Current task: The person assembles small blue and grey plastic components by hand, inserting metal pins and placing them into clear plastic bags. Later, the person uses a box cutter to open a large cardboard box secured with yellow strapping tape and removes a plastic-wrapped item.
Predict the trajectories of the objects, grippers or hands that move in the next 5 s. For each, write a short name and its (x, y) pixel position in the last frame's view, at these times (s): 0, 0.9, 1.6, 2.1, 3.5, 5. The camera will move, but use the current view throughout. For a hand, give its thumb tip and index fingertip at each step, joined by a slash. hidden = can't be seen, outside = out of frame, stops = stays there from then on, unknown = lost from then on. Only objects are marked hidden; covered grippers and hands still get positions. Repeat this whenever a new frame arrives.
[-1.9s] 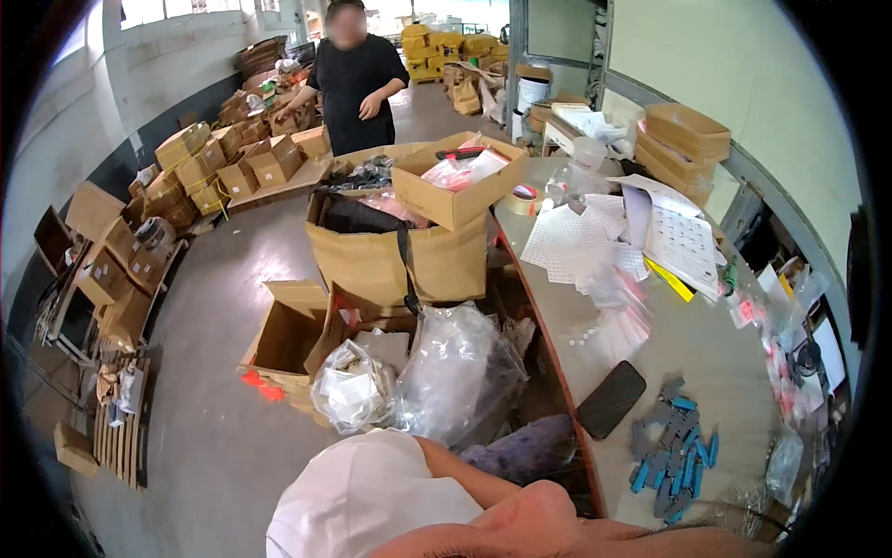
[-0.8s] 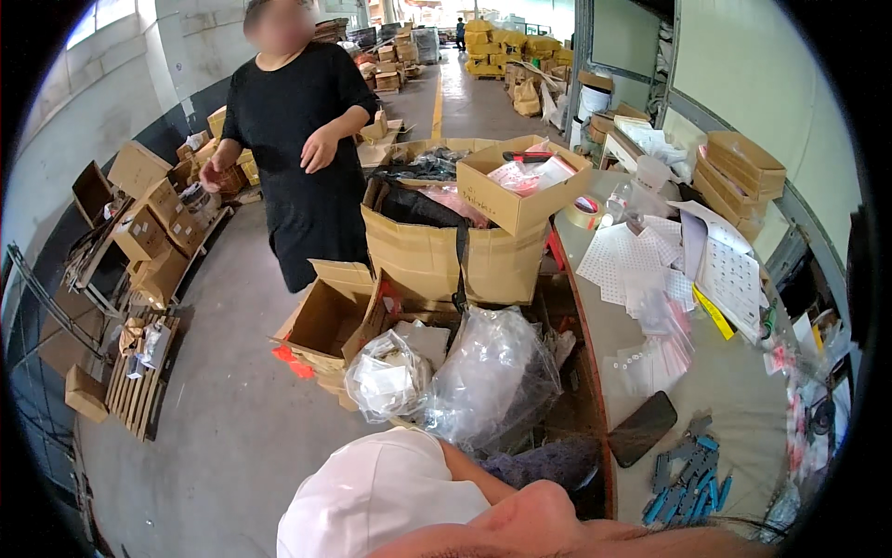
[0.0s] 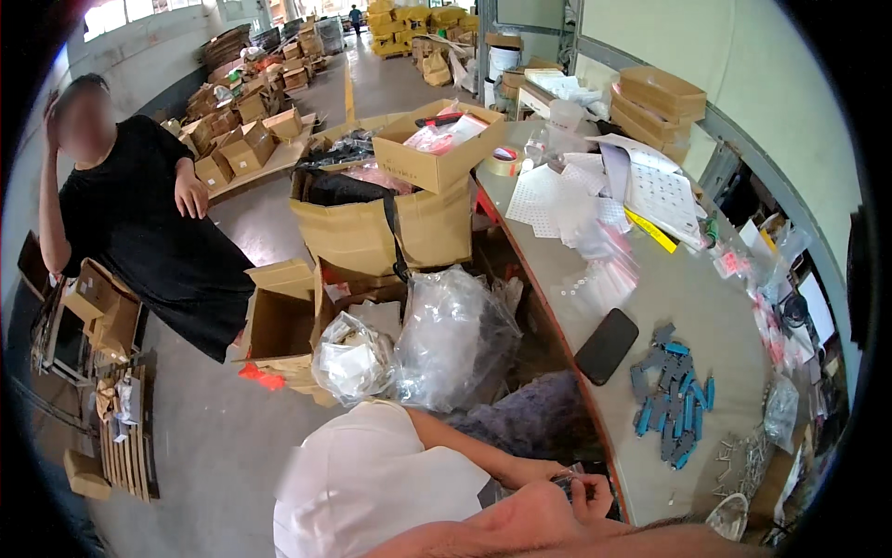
red and black box cutter: (439, 120) (439, 120) (439, 120) (439, 120) (444, 114) (214, 467)
small clear bag of blue and grey parts: (569, 483) (558, 447) (514, 438) (573, 359) hidden hidden
left hand: (551, 504)/(572, 495) (561, 477)/(577, 460) (463, 414)/(479, 378) (566, 371)/(568, 361) (428, 120)/(428, 115) (219, 474)/(229, 479)
right hand: (576, 480)/(580, 483) (560, 445)/(561, 440) (524, 438)/(527, 433) (650, 477)/(683, 475) (619, 274)/(635, 263) (275, 402)/(279, 398)

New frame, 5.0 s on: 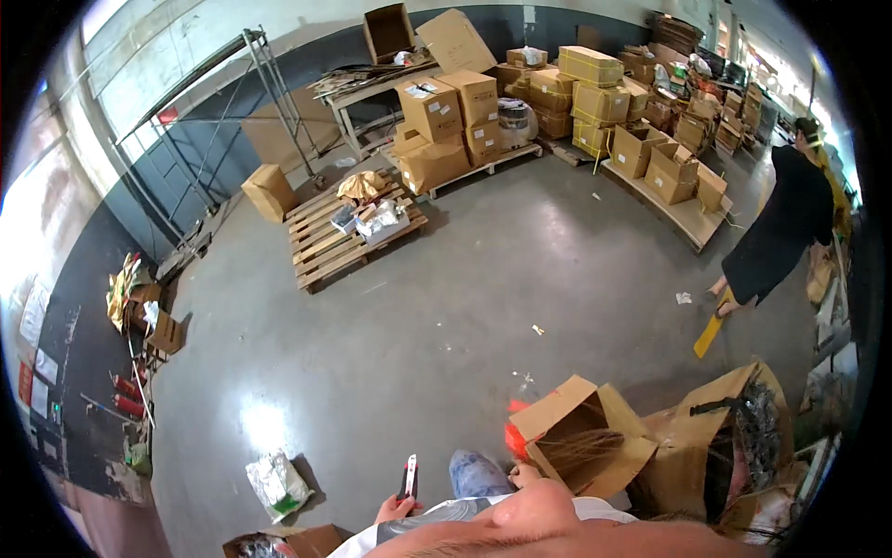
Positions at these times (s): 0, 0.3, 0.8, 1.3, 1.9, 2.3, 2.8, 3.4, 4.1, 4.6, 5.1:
red and black box cutter: (410, 478) (450, 351) (478, 226) (547, 180) (593, 149) (563, 150) (563, 131) (540, 105) (519, 95) (529, 92) (564, 72)
left hand: (410, 497)/(410, 499) (452, 372)/(452, 377) (439, 270)/(439, 276) (444, 166)/(442, 165) (485, 212)/(483, 218) (493, 169)/(493, 174) (492, 164)/(493, 166) (518, 126)/(518, 130) (520, 101)/(526, 104) (531, 95)/(536, 100) (555, 86)/(555, 88)
right hand: (504, 478)/(509, 474) (481, 379)/(477, 387) (478, 247)/(473, 253) (575, 307)/(571, 313) (602, 178)/(602, 182) (570, 170)/(571, 172) (569, 147)/(570, 149) (546, 115)/(546, 117) (523, 99)/(522, 104) (532, 98)/(529, 100) (567, 83)/(567, 85)

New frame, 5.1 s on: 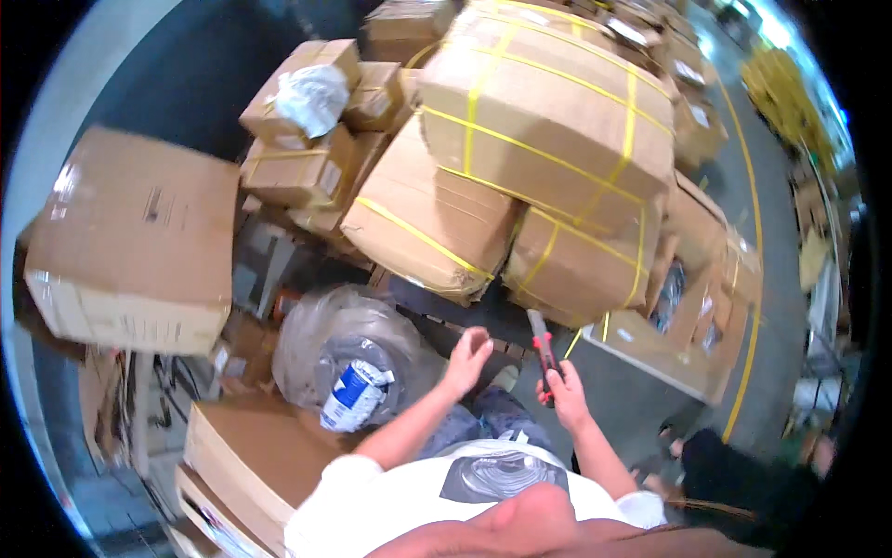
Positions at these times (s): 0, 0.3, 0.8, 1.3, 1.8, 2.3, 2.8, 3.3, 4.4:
red and black box cutter: (545, 356) (593, 323) (571, 195) (620, 128) (586, 116) (614, 110) (603, 72) (671, 124) (665, 135)
yellow strapping band: (537, 151) (537, 151) (537, 151) (547, 82) (520, 84) (548, 68) stops
yellow strapping band: (557, 73) (557, 73) (557, 73) (557, 73) (557, 73) (568, 40) (565, 46) (564, 68) (591, 35)
left hand: (491, 343)/(487, 334) (481, 198)/(474, 189) (514, 131)/(513, 113) (570, 96)/(571, 92) (552, 94)/(553, 89) (583, 61)/(585, 56) (586, 53)/(582, 55) (620, 106)/(616, 102) (647, 130)/(636, 129)
right hand: (552, 371)/(549, 374) (594, 328)/(592, 334) (569, 216)/(573, 204) (614, 145)/(628, 120) (587, 143)/(594, 114) (612, 125)/(624, 108) (606, 90)/(612, 70) (665, 128)/(669, 125) (674, 145)/(667, 133)

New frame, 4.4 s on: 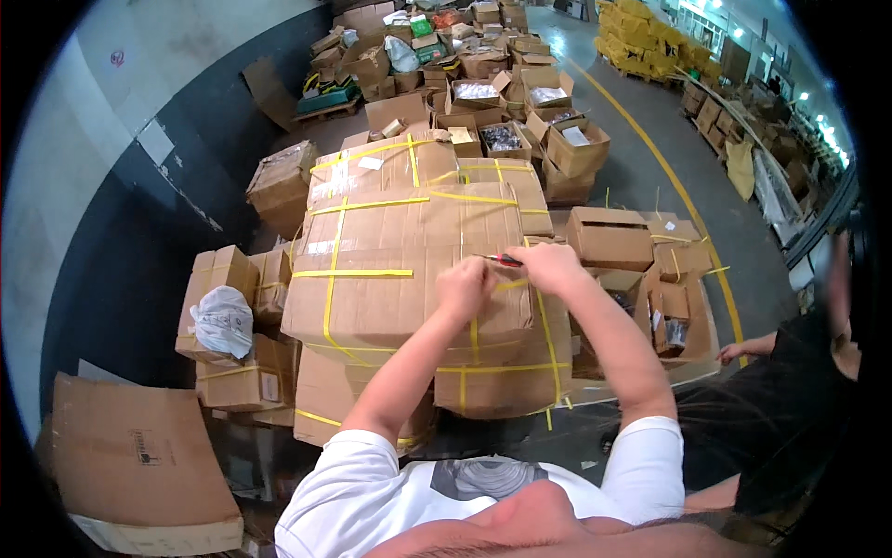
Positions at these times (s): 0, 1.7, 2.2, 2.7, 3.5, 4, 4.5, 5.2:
red and black box cutter: (507, 259) (357, 261) (368, 289) (347, 273) (460, 483) (493, 518) (475, 545) (444, 496)
yellow strapping band: (467, 279) (469, 251) (469, 251) (469, 251) (469, 251) hidden hidden hidden
yellow strapping band: (334, 255) (304, 258) (292, 261) (273, 280) hidden hidden hidden hidden
left hand: (487, 269)/(476, 273) (305, 274)/(301, 283) (307, 276)/(300, 281) (287, 281)/(284, 278) (457, 519)/(442, 512) (526, 556)/(520, 552) outside outside
right hand: (520, 265)/(509, 254) (328, 281)/(326, 263) (340, 285)/(342, 270) (328, 274)/(329, 263) (468, 496)/(465, 475) (500, 525)/(497, 514) (479, 551)/(479, 544) (446, 506)/(448, 496)

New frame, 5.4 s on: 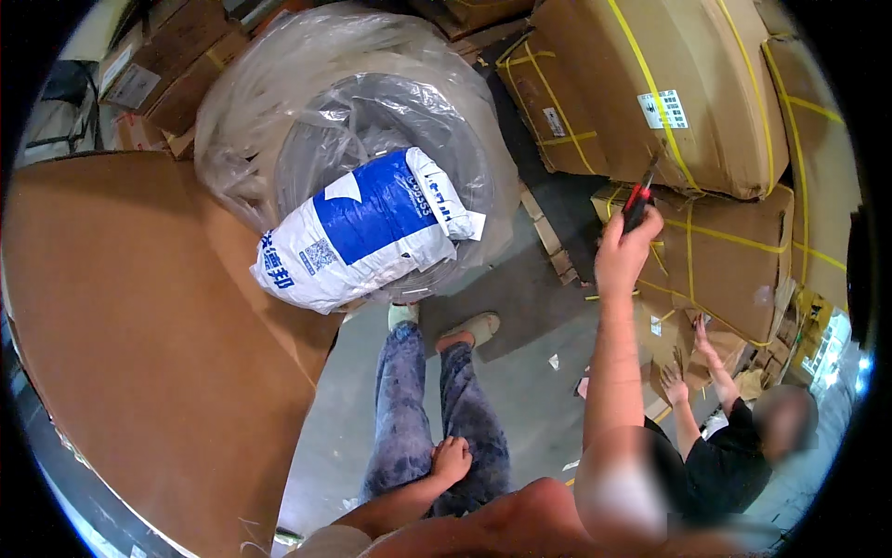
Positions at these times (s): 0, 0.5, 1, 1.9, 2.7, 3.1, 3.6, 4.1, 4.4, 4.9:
red and black box cutter: (638, 199) (599, 203) (550, 179) (549, 154) (554, 196) (605, 255) (608, 263) (541, 265) (462, 349) (476, 445)
left hand: (466, 452)/(465, 448) (473, 429)/(468, 425) (473, 367)/(478, 365) (485, 327)/(489, 323) (469, 320)/(476, 317) (475, 326)/(481, 324) (484, 313)/(486, 311) (486, 345)/(486, 343) (446, 393)/(446, 392) (416, 425)/(413, 412)
right hand: (618, 213)/(639, 208) (586, 211)/(603, 203) (543, 191)/(558, 170) (542, 169)/(555, 152) (548, 215)/(562, 201) (590, 265)/(606, 260) (595, 272)/(612, 266) (537, 273)/(550, 262) (460, 353)/(466, 347) (470, 451)/(474, 447)

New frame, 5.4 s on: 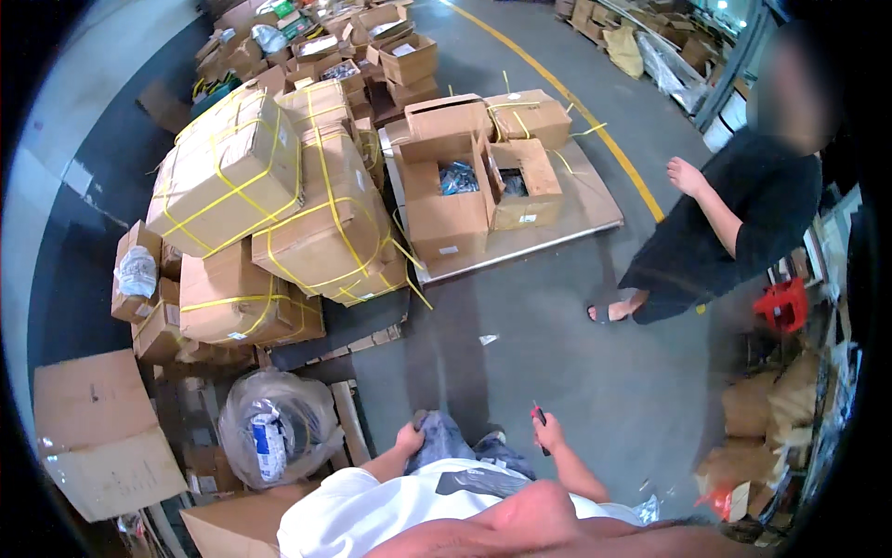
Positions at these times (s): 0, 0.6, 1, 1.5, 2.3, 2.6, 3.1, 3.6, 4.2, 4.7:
red and black box cutter: (539, 423) (531, 293) (483, 215) (441, 162) (439, 149) (453, 147) (425, 129) (380, 108) (379, 75) (366, 66)
left hand: (423, 431)/(417, 428) (369, 203)/(362, 193) (336, 138)/(320, 136) (332, 136)/(318, 133) (330, 140)/(318, 137) (333, 146)/(321, 141) (346, 142)/(333, 140) (356, 137)/(345, 141) (350, 94)/(340, 99) (348, 103)/(328, 104)
right hand: (534, 420)/(537, 421) (527, 299)/(529, 293) (487, 219)/(487, 214) (445, 164)/(444, 162) (443, 151)/(444, 149) (452, 148)/(455, 148) (427, 130)/(428, 130) (388, 106)/(384, 107) (384, 75)/(383, 76) (368, 66)/(368, 65)

